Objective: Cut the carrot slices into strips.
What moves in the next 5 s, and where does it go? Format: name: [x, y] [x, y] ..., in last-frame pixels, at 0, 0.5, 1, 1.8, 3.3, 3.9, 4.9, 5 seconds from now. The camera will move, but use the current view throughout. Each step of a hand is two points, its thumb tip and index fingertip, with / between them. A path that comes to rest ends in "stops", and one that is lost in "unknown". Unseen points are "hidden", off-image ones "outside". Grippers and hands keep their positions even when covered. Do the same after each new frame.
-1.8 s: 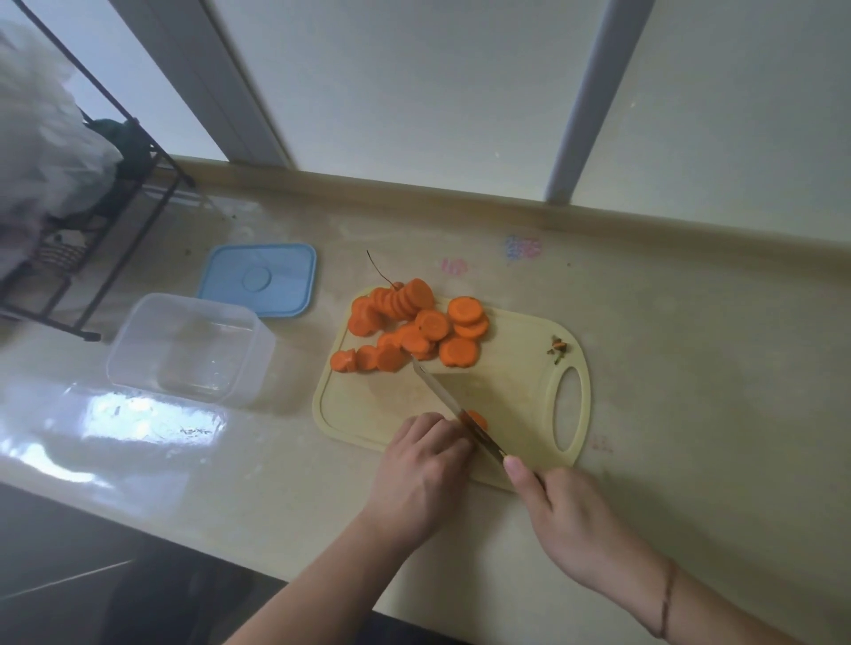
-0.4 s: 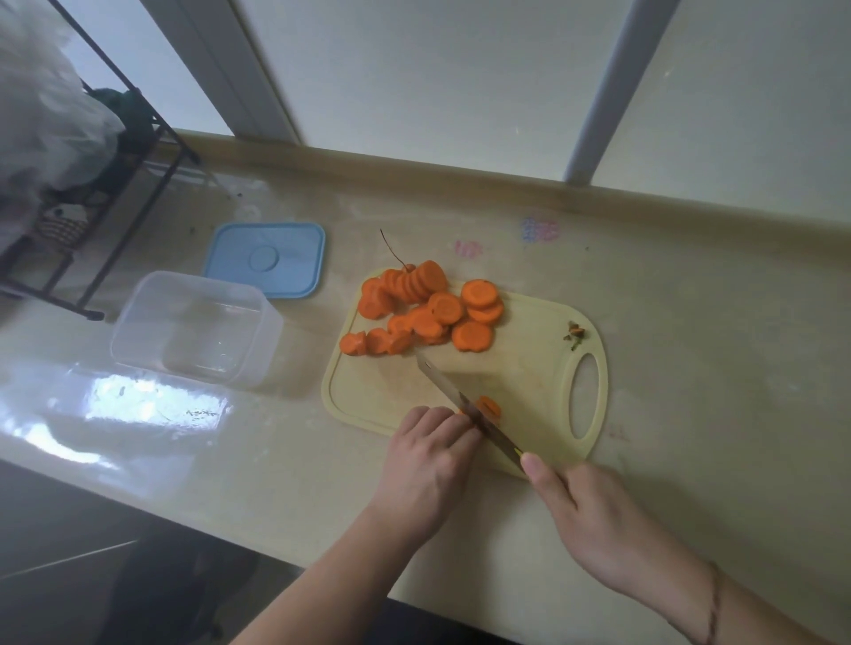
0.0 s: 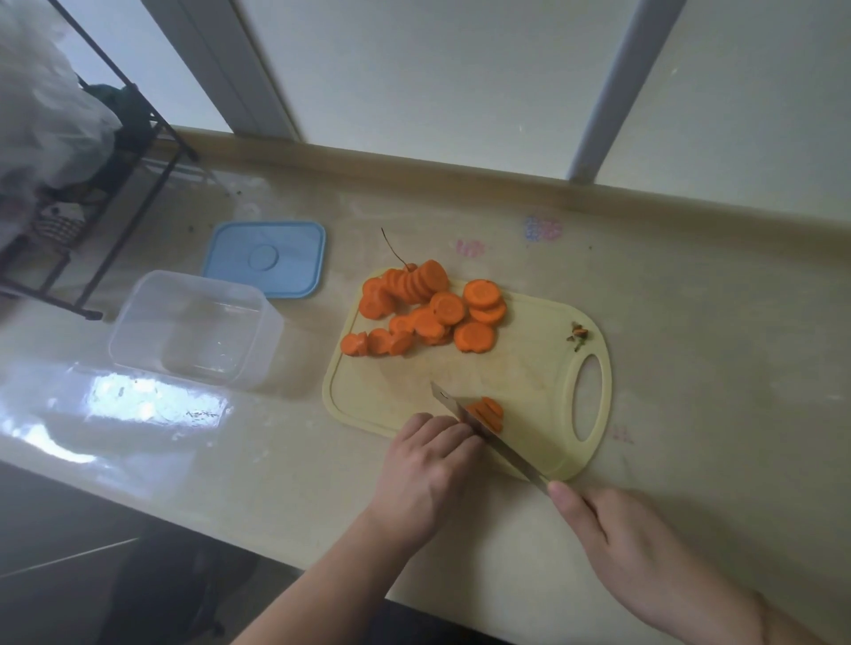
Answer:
cleaver with black handle: [505, 450] [440, 400] [565, 427] [573, 431] [565, 421] stops
carrot slice: [484, 416] [483, 418] [498, 438] [506, 443] [516, 433] [522, 426] [518, 431] [517, 433]
left hand: [469, 446]/[478, 440] [472, 451]/[477, 444] [463, 443]/[496, 396] [474, 433]/[487, 410] [484, 435]/[491, 432] [492, 428]/[486, 426] [483, 429]/[483, 426] [483, 426]/[484, 426]
right hand: [560, 487]/[594, 524] [482, 432]/[512, 486] [605, 460]/[662, 531] [622, 468]/[670, 542] [613, 464]/[657, 526] [611, 460]/[652, 521] [612, 454]/[654, 526] [609, 456]/[656, 527]

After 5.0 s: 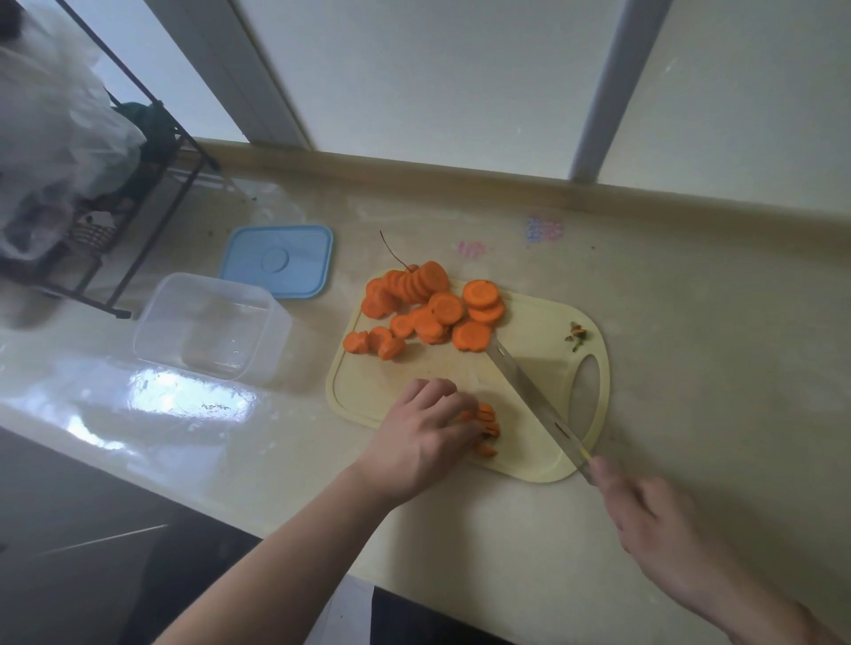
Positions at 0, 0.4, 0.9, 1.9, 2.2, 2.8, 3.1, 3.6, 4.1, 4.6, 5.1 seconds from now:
cleaver with black handle: [549, 418] [551, 420] [552, 427] [548, 433] [549, 431] [563, 350] [573, 344] [570, 353] [691, 355] [688, 353] [680, 355]
thin carrot strip: hidden hidden hidden hidden [478, 409] [517, 444] [523, 443] [523, 449] [613, 429] [610, 430] [605, 433]
left hand: [476, 424]/[478, 423] [476, 427]/[483, 422] [473, 420]/[463, 441] [468, 413]/[473, 410] [472, 405]/[472, 416] [512, 428]/[513, 440] [509, 423]/[522, 437] [515, 432]/[514, 449] [554, 352]/[560, 356] [559, 335]/[561, 333] [558, 330]/[546, 334]
right hand: [593, 455]/[642, 527] [599, 472]/[642, 530] [601, 478]/[634, 539] [591, 471]/[633, 547] [585, 470]/[635, 538] [525, 425]/[521, 434] [533, 427]/[533, 435] [532, 429]/[532, 444] [626, 416]/[626, 427] [627, 415]/[622, 430] [622, 418]/[616, 430]

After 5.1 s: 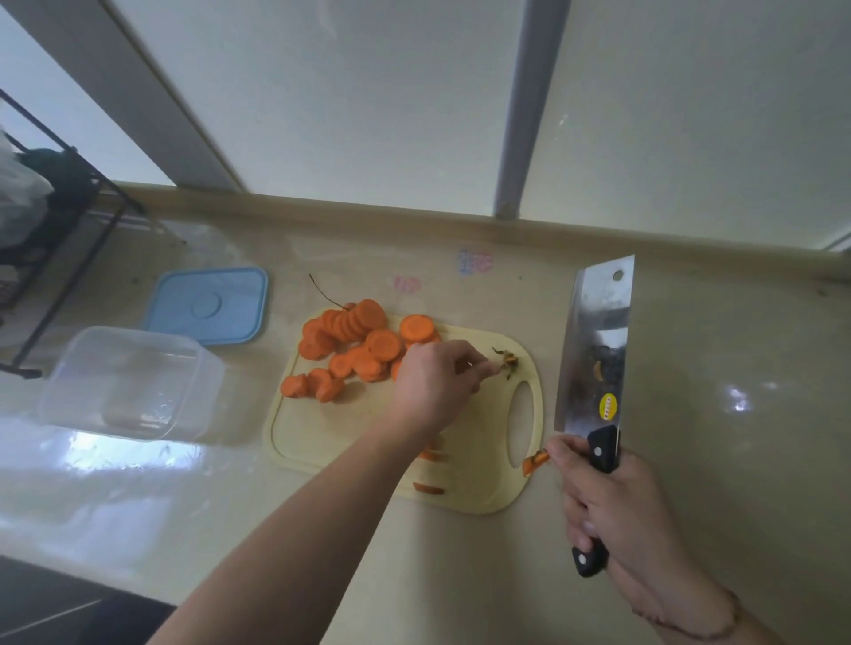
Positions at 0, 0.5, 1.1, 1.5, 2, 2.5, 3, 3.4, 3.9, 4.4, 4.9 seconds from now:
cleaver with black handle: [596, 380] [530, 388] [552, 410] [557, 414] [532, 431] [498, 455] [490, 458] [573, 435] [556, 439] [467, 469] [454, 462]
thin carrot strip: [536, 460] [482, 481] [427, 462] hidden hidden hidden hidden hidden hidden hidden hidden
dark-edged carrot sliver: [428, 488] [428, 488] [428, 488] [431, 489] [426, 471] [447, 431] [468, 392] [486, 360] [494, 348] stops
left hand: [491, 361]/[481, 364] [476, 492]/[472, 485] [417, 463]/[421, 458] [434, 491]/[431, 473] [423, 473]/[426, 436] [429, 467]/[427, 450] [431, 466]/[435, 463] [499, 374]/[493, 356] [433, 423]/[424, 405] [433, 458]/[434, 450] [435, 457]/[433, 459]
right hand: [550, 445]/[546, 457] [488, 462]/[487, 474] [512, 486]/[508, 495] [514, 490]/[512, 497] [514, 506]/[515, 528] [500, 515]/[528, 555] [496, 513]/[515, 555] [567, 495]/[572, 537] [570, 487]/[570, 542] [491, 509]/[515, 568] [484, 509]/[525, 565]

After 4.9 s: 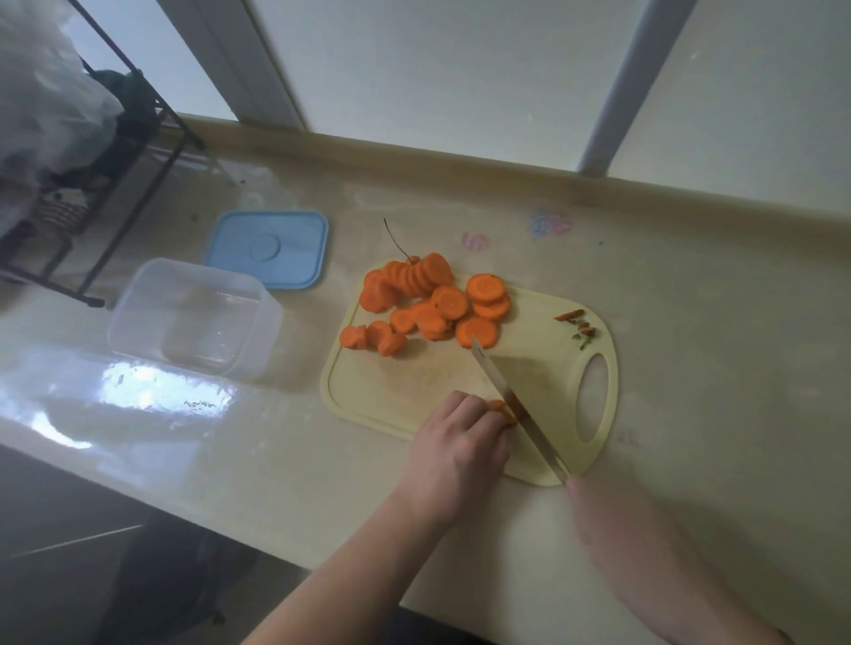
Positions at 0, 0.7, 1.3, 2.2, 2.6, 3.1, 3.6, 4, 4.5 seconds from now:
cleaver with black handle: [532, 428] [518, 414] [524, 431] [532, 419] [526, 451] [494, 413] [509, 437] [504, 441] [504, 420]
left hand: [499, 423]/[497, 425] [500, 421]/[496, 429] [493, 425]/[493, 432] [496, 431]/[495, 424] [493, 434]/[493, 426] [493, 431]/[494, 427] [479, 437]/[476, 432] [487, 432]/[486, 431] [469, 441]/[468, 436]
right hand: [571, 480]/[604, 542] [561, 444]/[601, 505] [582, 475]/[607, 510] [580, 456]/[610, 509] [586, 505]/[622, 542] [541, 450]/[575, 507] [566, 492]/[601, 526] [563, 491]/[600, 540] [551, 473]/[598, 524]

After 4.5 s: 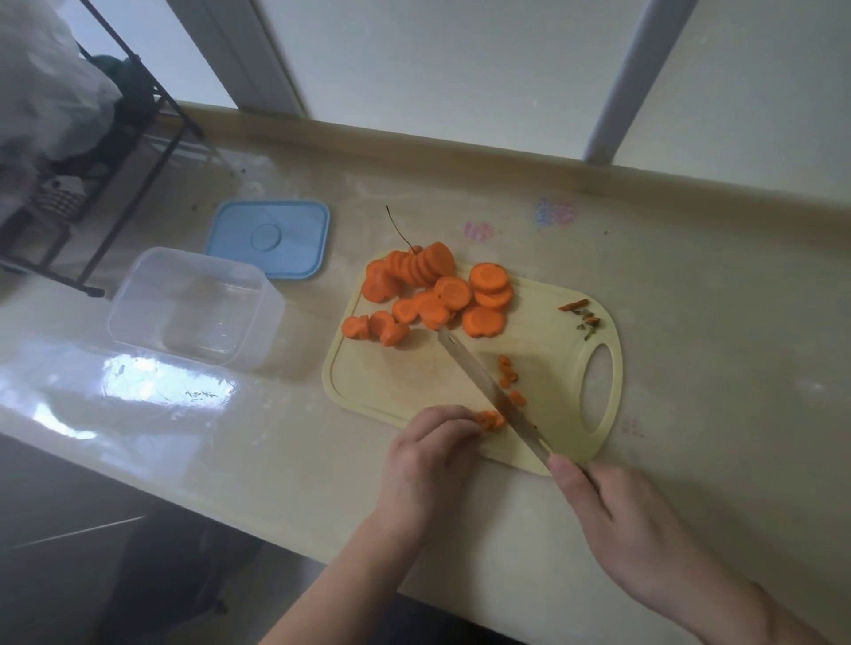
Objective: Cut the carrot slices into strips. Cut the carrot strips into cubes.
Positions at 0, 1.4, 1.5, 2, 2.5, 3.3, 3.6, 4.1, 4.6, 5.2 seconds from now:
cleaver with black handle: [508, 410] [580, 389] [578, 390] [547, 410] [545, 417] [549, 402] [531, 418] [535, 430] [499, 387] [527, 433]
carrot slice: [497, 414] hidden hidden [545, 367] stops
carrot slice: [489, 277] [495, 274] [496, 270] [455, 387] [500, 413] [500, 413] [497, 402] stops
left hand: [472, 431]/[471, 426] [499, 267]/[493, 226] [501, 265]/[493, 227] [469, 402]/[454, 367] [511, 426]/[515, 414] [472, 430]/[472, 418] [504, 421]/[505, 413] [500, 425]/[503, 411] [496, 418]/[499, 411] [496, 426]/[496, 416]
right hand: [556, 461]/[602, 513] [624, 422]/[662, 494] [623, 423]/[657, 498] [618, 471]/[620, 511] [607, 475]/[608, 481] [609, 466]/[618, 495] [577, 462]/[609, 501] [595, 478]/[639, 520] [543, 420]/[580, 478] [592, 483]/[620, 526]

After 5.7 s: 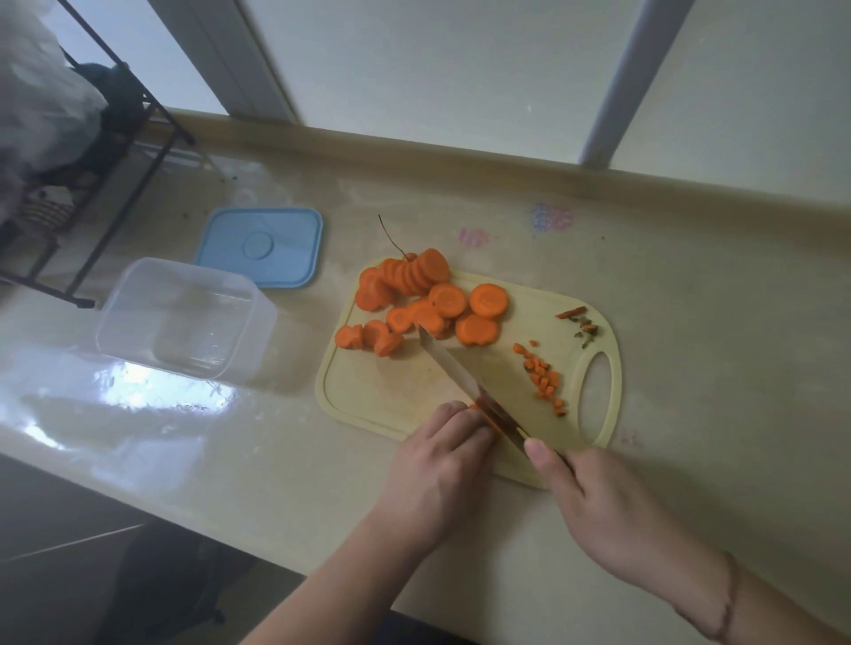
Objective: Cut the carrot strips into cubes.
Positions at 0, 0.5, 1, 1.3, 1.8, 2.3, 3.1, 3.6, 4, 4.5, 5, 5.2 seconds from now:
cleaver with black handle: [488, 403] [520, 452] [505, 425] [502, 446] [480, 430] [489, 433] [461, 416] [552, 421] [549, 422] [549, 417] stops
left hand: [490, 437]/[489, 433] [483, 438]/[483, 434] [479, 441]/[485, 430] [479, 438]/[477, 444] [482, 440]/[482, 436] [470, 442]/[471, 436] [473, 445]/[476, 435] [511, 463]/[470, 406] [495, 449]/[478, 419] [508, 437]/[469, 377] [501, 423]/[475, 402] [503, 426]/[475, 393]
right hand: [533, 447]/[579, 496] [584, 508]/[612, 535] [549, 461]/[599, 518] [557, 487]/[606, 537] [526, 469]/[562, 521] [540, 473]/[583, 519] [505, 458]/[549, 516] [610, 485]/[651, 537] [608, 486]/[640, 534] [608, 475]/[652, 538] [608, 472]/[654, 529] [611, 470]/[650, 526]

